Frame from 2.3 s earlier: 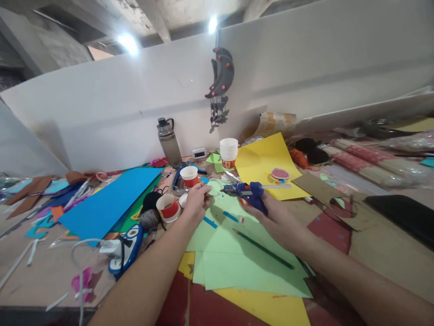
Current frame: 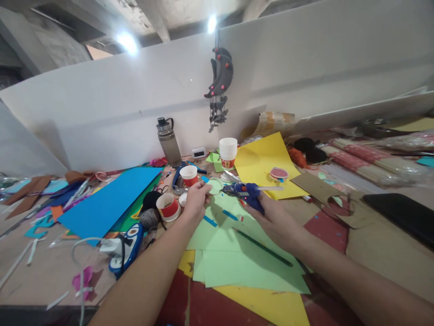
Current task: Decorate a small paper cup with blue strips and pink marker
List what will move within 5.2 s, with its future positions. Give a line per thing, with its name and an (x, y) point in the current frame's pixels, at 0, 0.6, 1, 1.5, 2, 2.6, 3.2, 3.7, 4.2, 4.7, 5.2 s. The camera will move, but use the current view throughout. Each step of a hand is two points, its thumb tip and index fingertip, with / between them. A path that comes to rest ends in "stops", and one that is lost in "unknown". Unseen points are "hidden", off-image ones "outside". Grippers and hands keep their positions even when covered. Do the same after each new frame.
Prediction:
blue hot glue gun: (250, 192) (249, 192) (249, 192) (248, 192) (249, 191) (251, 190) (249, 191) (274, 179) (292, 195) (316, 215) (350, 227)
right hand: (247, 204)/(248, 203) (247, 204)/(248, 204) (247, 203)/(248, 202) (247, 204)/(247, 202) (246, 204)/(247, 202) (246, 202)/(244, 195) (246, 203)/(246, 198) (269, 188)/(272, 194) unknown

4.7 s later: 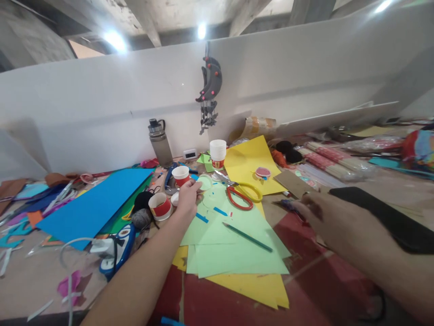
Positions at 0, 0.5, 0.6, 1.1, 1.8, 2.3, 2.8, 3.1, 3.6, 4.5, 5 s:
blue hot glue gun: (293, 206) (319, 215) stops
green paper circle with blue tab: (204, 183) (204, 184) (204, 184) (205, 184) (207, 185) (207, 185) (208, 184) (208, 185) (209, 185) (212, 185) (215, 185)
short blue paper strip: (220, 212) (217, 210) (216, 211) (220, 192) (214, 186) (213, 186) (213, 186) (213, 186) (214, 186) (216, 189) (218, 189)
left hand: (205, 182)/(197, 185) (205, 182)/(198, 185) (205, 182)/(198, 185) (205, 182)/(197, 186) (209, 182)/(201, 187) (209, 183)/(202, 186) (209, 183)/(202, 186) (210, 183)/(202, 186) (211, 182)/(203, 184) (216, 184)/(210, 185) (216, 188)/(212, 186)
right hand: (283, 205)/(287, 213) (224, 211)/(225, 213) (224, 211)/(225, 214) (225, 194)/(224, 193) (218, 189)/(222, 189) stops

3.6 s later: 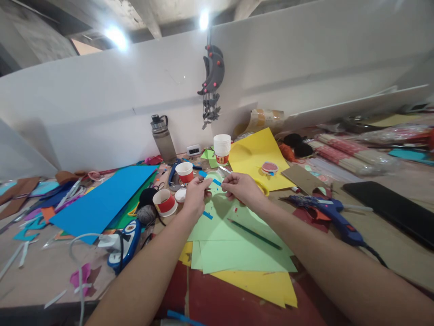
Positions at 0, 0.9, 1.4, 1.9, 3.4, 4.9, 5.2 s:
green paper circle with blue tab: (212, 181) (216, 181) (218, 181) (221, 180) (219, 182) (220, 188) (220, 186)
short blue paper strip: (218, 182) (220, 185) (222, 185) (227, 190) (222, 194) (217, 197) (217, 195)
left hand: (215, 178)/(207, 180) (220, 180)/(213, 181) (219, 184)/(216, 182) (221, 184)/(217, 175) (222, 182)/(219, 184) (219, 185)/(216, 187) (218, 185)/(215, 185)
right hand: (221, 186)/(224, 185) (219, 185)/(225, 188) (222, 185)/(224, 185) (223, 184)/(225, 185) (221, 182)/(224, 184) (225, 196)/(216, 178) (225, 194)/(218, 180)

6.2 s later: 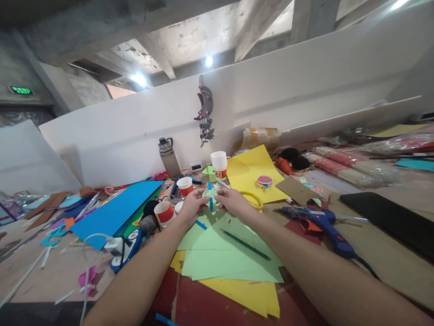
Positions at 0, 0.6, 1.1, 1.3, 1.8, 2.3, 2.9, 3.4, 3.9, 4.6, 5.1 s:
green paper circle with blue tab: (210, 195) (207, 193) (199, 181) (201, 184) (203, 195) (199, 194) (210, 208) (208, 208) (210, 207) (208, 206) (209, 211)
short blue paper strip: (211, 205) (209, 200) (202, 190) (204, 192) (207, 203) (203, 202) (215, 218) (212, 220) (212, 219) (214, 221) (216, 220)
white paper cup bottom: hidden hidden hidden hidden hidden (213, 189) (213, 188) (209, 185) (208, 196) (213, 201) (212, 206)
left hand: (213, 197)/(209, 191) (209, 195)/(207, 189) (202, 184)/(199, 180) (203, 187)/(200, 184) (205, 197)/(201, 192) (199, 195)/(196, 193) (210, 206)/(209, 205) (208, 198)/(203, 190) (214, 204)/(209, 188) (214, 221)/(212, 192) (213, 222)/(211, 215)
right hand: (215, 196)/(215, 199) (233, 177)/(230, 176) (224, 188)/(221, 188) (223, 190)/(220, 190) (215, 211)/(212, 204) (218, 199)/(221, 206) (217, 189)/(217, 190) (215, 181)/(215, 183) (216, 192)/(215, 188) (215, 205)/(214, 200) (212, 210)/(214, 205)

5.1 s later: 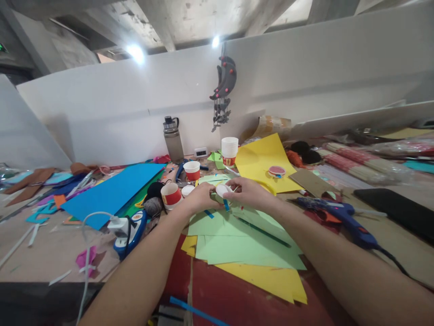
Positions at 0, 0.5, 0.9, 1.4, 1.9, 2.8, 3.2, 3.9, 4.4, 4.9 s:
green paper circle with blue tab: (218, 196) (219, 190) (220, 187) (221, 184) (221, 183) (222, 182) (223, 181) (222, 173) (221, 175) hidden
short blue paper strip: (227, 206) (225, 200) (225, 198) (225, 198) (226, 196) (226, 195) (226, 195) (226, 189) (228, 190) (231, 191)
white paper cup bottom: (224, 190) (224, 190) (224, 187) (224, 186) (226, 185) (226, 183) (227, 183) (224, 179) (223, 179) (226, 181)
left hand: (223, 207)/(220, 200) (221, 200)/(224, 188) (224, 197)/(222, 184) (226, 197)/(222, 182) (226, 185)/(222, 178) (226, 183)/(223, 186) (226, 184)/(223, 184) (223, 180)/(222, 173) (224, 180)/(222, 174) (228, 184)/(226, 176)
right hand: (224, 194)/(225, 189) (224, 194)/(224, 187) (225, 191)/(225, 185) (224, 191)/(225, 184) (224, 190)/(225, 182) (225, 188)/(223, 178) (225, 189)/(225, 176) (229, 178)/(226, 173) (228, 181)/(225, 171) (233, 177)/(234, 178)

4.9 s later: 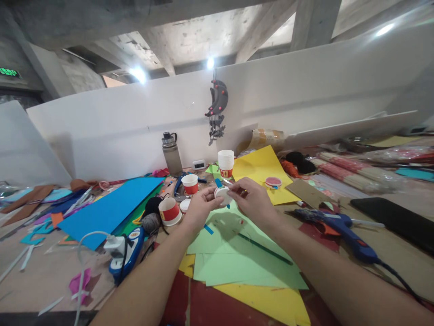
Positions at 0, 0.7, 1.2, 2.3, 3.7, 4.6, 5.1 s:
short blue paper strip: (229, 206) (228, 208) (228, 211) (226, 212) (226, 215) (224, 210) (223, 207)
white paper cup bottom: (223, 196) (223, 198) (222, 201) (219, 205) (219, 207) (222, 199) (222, 199)
left hand: (225, 198)/(223, 190) (227, 200)/(225, 193) (228, 201)/(224, 197) (220, 197)/(217, 198) (223, 197)/(218, 199) (229, 202)/(227, 195) (226, 196)/(224, 191)
right hand: (230, 191)/(231, 192) (230, 193)/(231, 196) (229, 194)/(230, 197) (224, 199)/(224, 201) (225, 200)/(221, 202) (227, 196)/(226, 192) (226, 195)/(223, 191)

